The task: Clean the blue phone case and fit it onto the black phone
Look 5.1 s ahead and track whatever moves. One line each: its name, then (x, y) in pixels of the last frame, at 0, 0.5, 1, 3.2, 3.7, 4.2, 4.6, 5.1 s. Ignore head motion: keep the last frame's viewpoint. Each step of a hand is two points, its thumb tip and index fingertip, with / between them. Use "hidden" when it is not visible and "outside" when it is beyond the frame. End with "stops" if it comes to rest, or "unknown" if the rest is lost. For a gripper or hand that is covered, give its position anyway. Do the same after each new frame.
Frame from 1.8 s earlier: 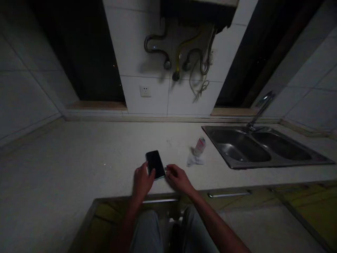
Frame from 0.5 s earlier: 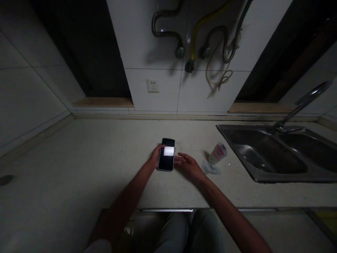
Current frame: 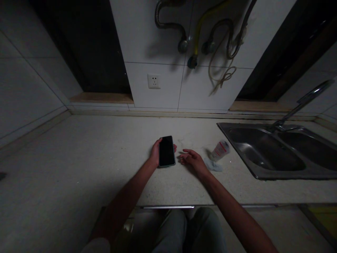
black phone: (166, 151) (171, 154) (170, 153) (170, 151) (172, 147) (170, 148) (170, 150) (169, 154)
left hand: (162, 139)/(171, 142) (167, 139)/(179, 148) (159, 138)/(176, 144) unknown
right hand: (185, 156)/(183, 151) (184, 154)/(182, 153) (181, 157)/(178, 159) (177, 159)/(174, 154) (177, 160)/(175, 154) (174, 162)/(170, 154) (173, 164)/(171, 153) (178, 164)/(173, 155)

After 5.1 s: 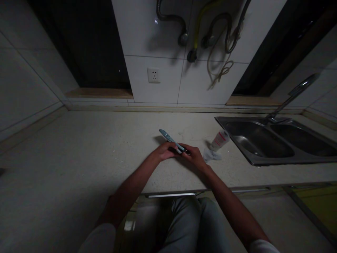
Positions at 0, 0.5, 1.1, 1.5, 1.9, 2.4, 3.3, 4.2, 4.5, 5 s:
black phone: (172, 143) (171, 145) (175, 143) (172, 140) (164, 145) (163, 147) (159, 153) stops
blue phone case: (172, 141) (172, 142) (192, 138) (193, 146) (182, 153) stops
white wipe: (212, 156) (212, 156) (212, 156) (212, 156) (212, 156) (212, 156) (199, 148) (193, 153) (194, 151) (197, 152)
left hand: (176, 149)/(179, 145) (175, 152)/(177, 144) (182, 149)/(180, 145) (177, 148)/(165, 142) (169, 150)/(157, 146) (168, 151)/(156, 148) (198, 151)/(195, 143) (196, 146)/(191, 145) (192, 141)/(186, 144) (194, 144)/(194, 145)
right hand: (181, 153)/(176, 145) (180, 157)/(176, 147) (197, 145)/(196, 146) (193, 152)/(200, 146) (189, 157)/(189, 157) (188, 159)/(190, 160) (206, 149)/(203, 151) (195, 148)/(192, 148) (197, 148)/(196, 152) (203, 144)/(201, 149)

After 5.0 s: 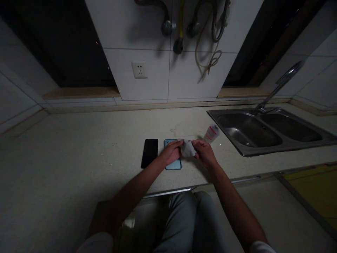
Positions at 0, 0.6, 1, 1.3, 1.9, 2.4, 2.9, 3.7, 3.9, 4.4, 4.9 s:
white wipe: (188, 149) (182, 146) (177, 149) (178, 155) (182, 156) (181, 156) (181, 157) (182, 151) (184, 154) (185, 147) (180, 143)
clear bottle with pink label: (211, 134) (212, 134) (207, 133) (197, 139) (198, 140) (197, 142) (198, 142) (193, 143) (196, 142) (214, 137) (202, 138)
left hand: (184, 141)/(185, 142) (181, 139)/(181, 139) (181, 141)/(180, 139) (188, 141)/(188, 143) (189, 147)/(188, 148) (188, 146)/(186, 150) (187, 143)/(186, 147) (185, 143)/(184, 147) (185, 143)/(188, 143) (185, 148)/(182, 137) (184, 150)/(184, 137)
right hand: (193, 141)/(193, 146) (204, 138)/(213, 130) (208, 132)/(206, 129) (195, 139)/(197, 134) (201, 138)/(199, 138) (199, 138)/(197, 140) (199, 139)/(197, 139) (199, 139)/(197, 138) (202, 138)/(201, 137) (213, 135)/(217, 132) (196, 137)/(198, 135)

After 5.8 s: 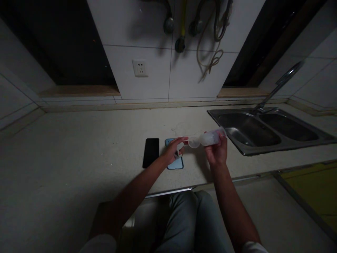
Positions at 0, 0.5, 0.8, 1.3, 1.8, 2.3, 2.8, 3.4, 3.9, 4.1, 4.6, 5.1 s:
blue phone case: (174, 155) (174, 155) (174, 155) (174, 155) (174, 155) (174, 155) (174, 155) (178, 155) (172, 147) (173, 148) (178, 153) (173, 146)
white wipe: (179, 149) (179, 151) (178, 149) (177, 148) (178, 138) (178, 137) (182, 138) (184, 142) (183, 140) (184, 139) (181, 132) (170, 159)
clear bottle with pink label: (210, 138) (202, 140) (201, 141) (213, 132) (211, 136) stops
right hand: (219, 134)/(218, 132) (197, 139)/(199, 136) (193, 144)/(195, 136) (207, 134)/(210, 132) (217, 136)/(229, 130) (178, 137)/(176, 134) (188, 132)/(188, 135) (184, 135)/(184, 136) (185, 133)/(184, 135) (188, 131)/(187, 134) (179, 139)/(178, 133) (167, 170)/(163, 151)

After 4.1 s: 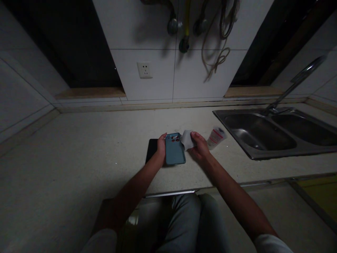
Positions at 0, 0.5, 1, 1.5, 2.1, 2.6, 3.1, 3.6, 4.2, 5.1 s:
blue phone case: (175, 149) (180, 154) (175, 147) (176, 151) (178, 152) (178, 152) (177, 153) (176, 152) (185, 146) (180, 155)
white wipe: (187, 140) (183, 133) (171, 160) (182, 150) (177, 140) (182, 150) (178, 143) (181, 162) (185, 166) (195, 143)
left hand: (168, 132)/(178, 136) (173, 134)/(180, 138) (167, 133)/(177, 135) (167, 133)/(177, 135) (171, 134)/(180, 136) (172, 135)/(181, 137) (172, 135)/(181, 137) (168, 133)/(177, 135) (179, 136)/(184, 138) (174, 133)/(187, 138)
right hand: (191, 132)/(190, 135) (181, 140)/(180, 134) (168, 171)/(165, 152) (178, 173)/(178, 154) (167, 156)/(169, 142) (174, 164)/(178, 150) (169, 161)/(169, 147) (183, 175)/(175, 168) (187, 162)/(189, 158) (200, 141)/(199, 138)

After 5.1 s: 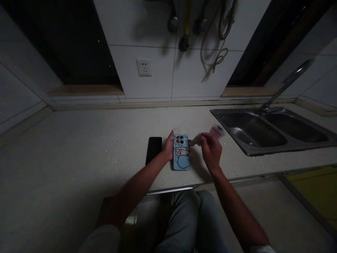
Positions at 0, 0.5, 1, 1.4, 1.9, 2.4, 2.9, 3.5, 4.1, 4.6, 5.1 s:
white wipe: (196, 141) (185, 136) (176, 136) (177, 158) (190, 149) (186, 131) (179, 149) (188, 150) (187, 151) (189, 158) (191, 179)
right hand: (200, 138)/(199, 135) (181, 145)/(179, 136) (171, 147)/(166, 137) (175, 173)/(169, 159) (181, 161)/(182, 144) (185, 145)/(183, 130) (177, 164)/(168, 151) (187, 164)/(184, 149) (186, 155)/(183, 144) (189, 157)/(186, 153) (188, 167)/(188, 161)

